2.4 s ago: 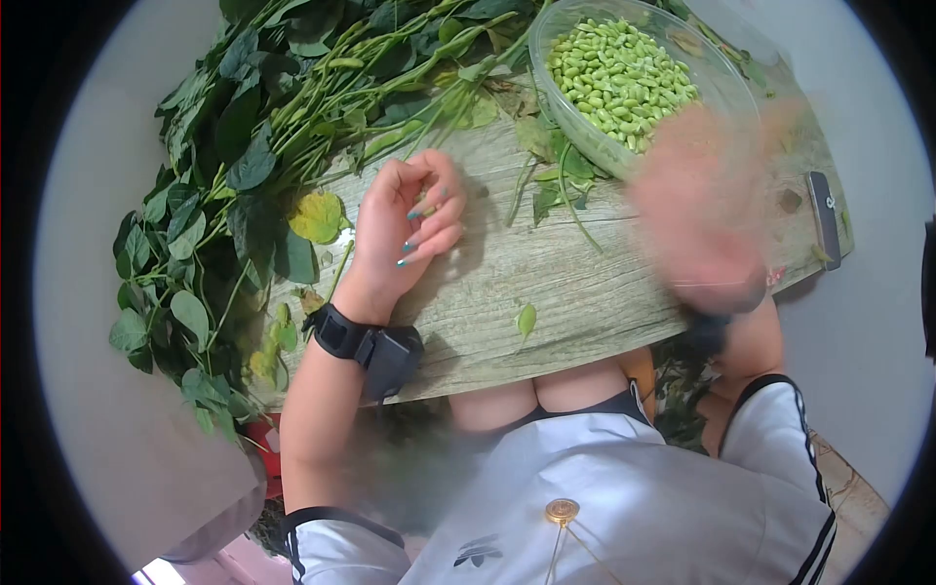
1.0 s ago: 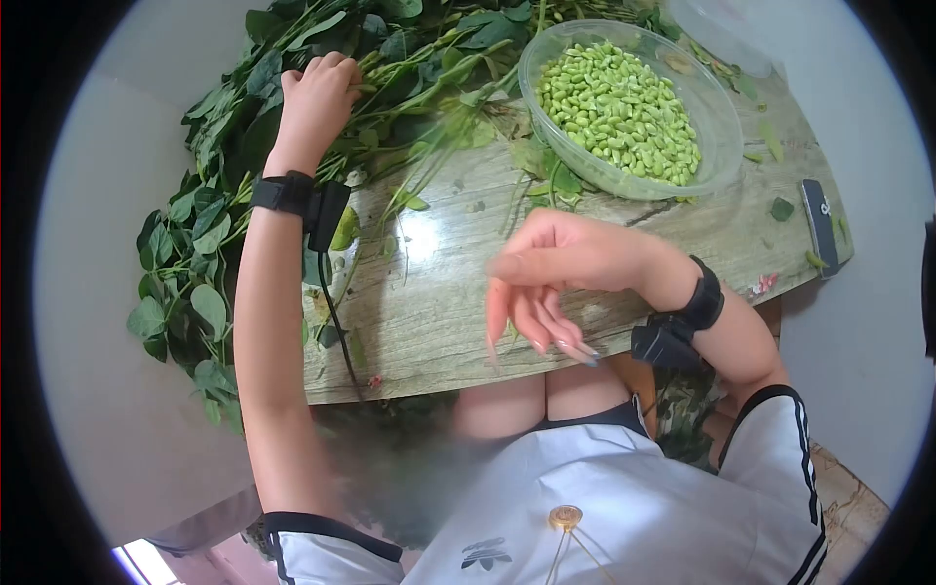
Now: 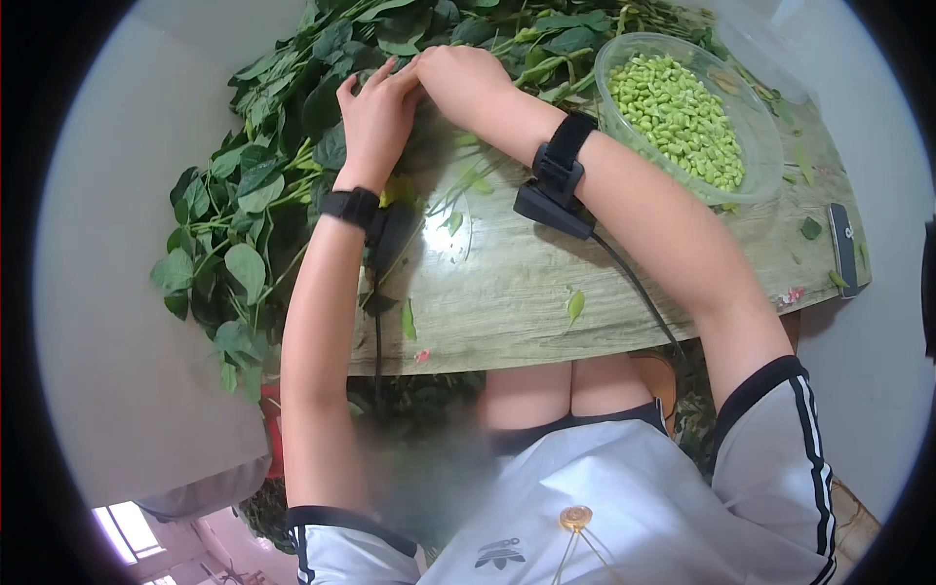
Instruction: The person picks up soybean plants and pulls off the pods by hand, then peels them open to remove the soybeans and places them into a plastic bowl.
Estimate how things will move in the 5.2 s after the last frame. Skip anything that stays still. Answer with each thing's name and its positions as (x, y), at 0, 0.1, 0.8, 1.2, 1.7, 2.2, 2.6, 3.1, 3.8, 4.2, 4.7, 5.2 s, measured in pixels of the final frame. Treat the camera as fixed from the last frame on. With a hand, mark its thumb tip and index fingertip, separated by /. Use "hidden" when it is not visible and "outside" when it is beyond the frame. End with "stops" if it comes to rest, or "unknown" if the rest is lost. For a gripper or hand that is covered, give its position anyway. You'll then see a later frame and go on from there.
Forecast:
green soybean pod: hidden hidden (548, 97) (599, 125) (569, 144) (544, 160) (542, 161) (537, 168) (538, 173) (531, 167) (541, 171) (550, 177)
left hand: (415, 87)/(424, 69) (403, 92)/(418, 78) (515, 109)/(537, 174) (513, 130)/(535, 164) (530, 147)/(553, 204) (507, 145)/(522, 188) (521, 157)/(538, 189) (518, 159)/(531, 183) (521, 166)/(540, 188) (518, 169)/(543, 196) (536, 170)/(550, 195) (563, 180)/(564, 210)
right hand: (436, 87)/(436, 81) (436, 97)/(427, 86) (575, 118)/(561, 83) (598, 131)/(571, 101) (562, 187)/(535, 136) (559, 178)/(560, 157) (564, 176)/(561, 156) (557, 190)/(572, 187) (562, 190)/(561, 171) (552, 180)/(551, 201) (560, 159)/(545, 188) (564, 152)/(543, 177)

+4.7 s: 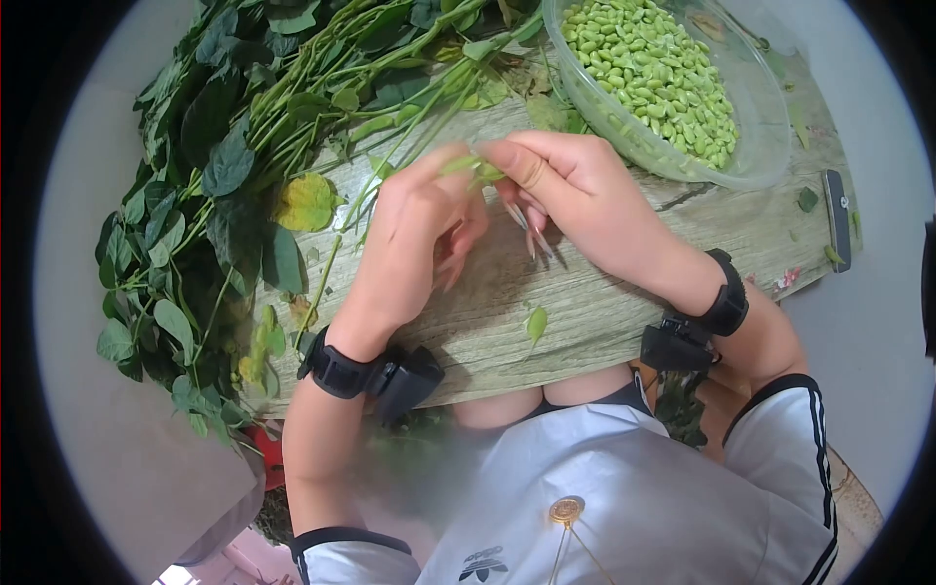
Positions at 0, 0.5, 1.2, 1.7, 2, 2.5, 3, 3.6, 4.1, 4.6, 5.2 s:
green soybean pod: (471, 167) (484, 176) (492, 188) (489, 165) (496, 152) (480, 180) hidden hidden hidden hidden hidden
green soybean pod: hidden hidden hidden hidden hidden hidden hidden hidden hidden (406, 112) (466, 104)
shelled green soybean: hidden hidden hidden (428, 218) (446, 212) (486, 202) hidden hidden hidden hidden hidden
left hand: (461, 169)/(488, 197) (503, 182)/(509, 217) (475, 176)/(467, 238) (435, 155)/(486, 193) (388, 93)/(370, 165) outside (502, 215)/(453, 192) outside (396, 117)/(383, 100) (388, 126)/(363, 128) (447, 120)/(456, 169)
right hand: (497, 149)/(480, 186) (501, 139)/(475, 173) (497, 171)/(531, 191) (505, 145)/(527, 181) (522, 125)/(525, 166) (501, 155)/(511, 189) (871, 187)/(851, 314) (790, 130)/(750, 283) (563, 105)/(532, 260) (460, 140)/(445, 147) (498, 109)/(468, 96)

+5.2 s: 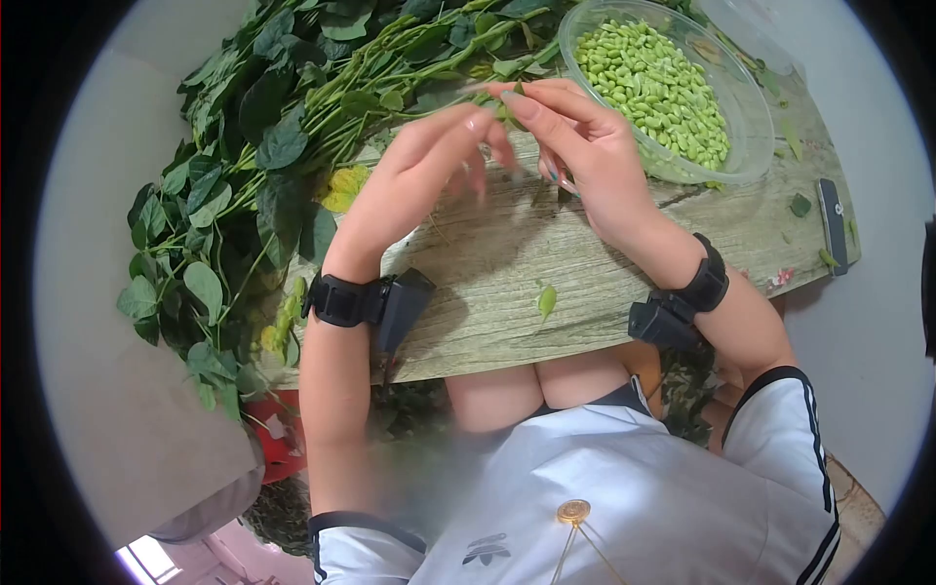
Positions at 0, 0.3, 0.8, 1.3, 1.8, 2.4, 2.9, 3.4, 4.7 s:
green soybean pod: (497, 105) (504, 115) (503, 134) (507, 130) (511, 126) (434, 94) (503, 116) hidden (517, 136)
left hand: (484, 115)/(486, 156) (476, 105)/(489, 175) (478, 107)/(491, 153) (490, 102)/(459, 184) (495, 106)/(519, 160) (421, 89)/(456, 118) (478, 104)/(480, 178) (495, 131)/(493, 192) (496, 118)/(517, 178)
right hand: (521, 109)/(498, 101) (524, 121)/(495, 106) (508, 155)/(523, 138) (517, 147)/(532, 147) (528, 112)/(535, 172) (536, 268)/(535, 292) (536, 112)/(536, 170) (515, 128)/(496, 173) (528, 111)/(539, 182)

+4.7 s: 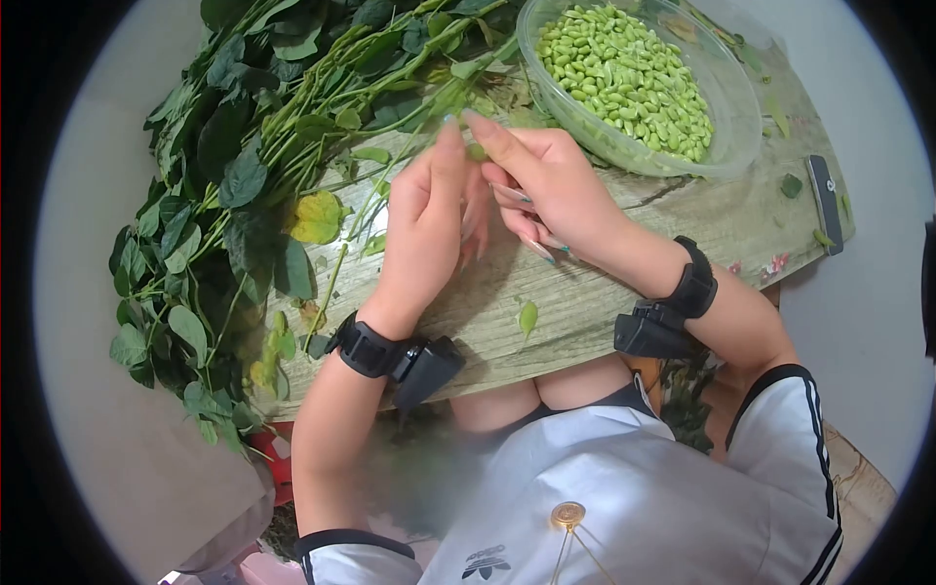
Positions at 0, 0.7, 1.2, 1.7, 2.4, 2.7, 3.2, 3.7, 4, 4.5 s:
green soybean pod: (475, 149) (468, 154) (475, 158) (492, 157) (474, 159) (476, 162) (473, 146) (448, 156) (450, 161) (466, 164)
left hand: (449, 133)/(481, 194) (448, 133)/(483, 174) (455, 139)/(486, 168) (474, 163)/(475, 176) (463, 168)/(489, 161) (463, 171)/(489, 163) (459, 174)/(468, 170) (450, 176)/(448, 164) (447, 184)/(448, 164) (448, 186)/(455, 177)
right hand: (484, 121)/(505, 197) (477, 134)/(479, 189) (479, 136)/(497, 207) (497, 117)/(526, 199) (487, 122)/(508, 209) (486, 123)/(513, 206) (467, 153)/(477, 190) (471, 172)/(477, 163) (479, 167)/(470, 167) (477, 187)/(462, 180)

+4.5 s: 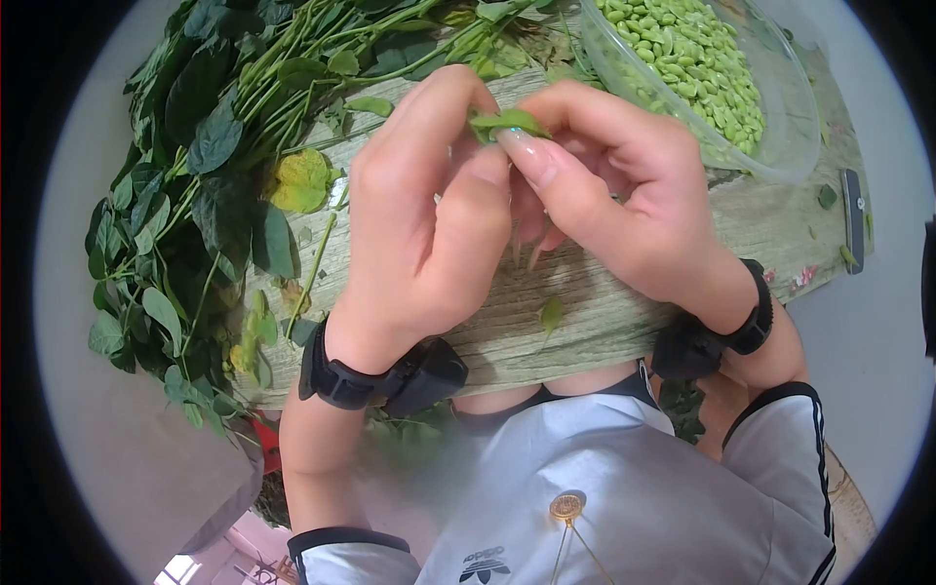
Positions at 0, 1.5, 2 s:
green soybean pod: (506, 124) (115, 485) hidden
right hand: (521, 160)/(496, 146) (678, 8)/outside (658, 22)/outside

